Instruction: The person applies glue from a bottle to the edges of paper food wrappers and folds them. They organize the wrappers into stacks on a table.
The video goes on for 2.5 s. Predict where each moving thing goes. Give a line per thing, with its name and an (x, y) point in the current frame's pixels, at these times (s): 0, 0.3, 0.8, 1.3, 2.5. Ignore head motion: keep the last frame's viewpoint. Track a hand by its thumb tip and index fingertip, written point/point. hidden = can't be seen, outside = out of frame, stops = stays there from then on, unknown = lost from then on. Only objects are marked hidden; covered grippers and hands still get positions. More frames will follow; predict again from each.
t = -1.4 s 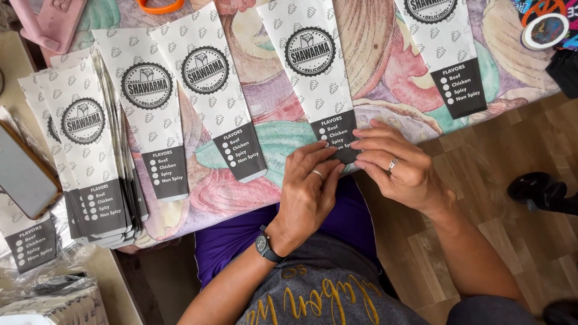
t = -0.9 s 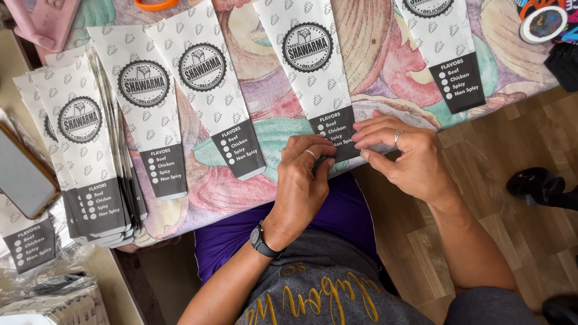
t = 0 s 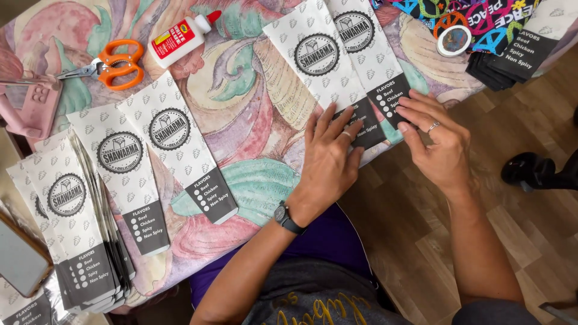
white and black shawarma paper wrapper: (181, 149) (181, 149) (191, 140) (235, 131) (240, 131)
left hand: (358, 149)/(360, 123) (365, 144)/(368, 119) (229, 216)/(223, 167) (281, 215)/(270, 202) (264, 204)/(268, 192)
right hand: (402, 119)/(397, 109) (404, 118)/(400, 110) (372, 142)/(371, 132) (275, 208)/(272, 198) (287, 192)/(281, 193)

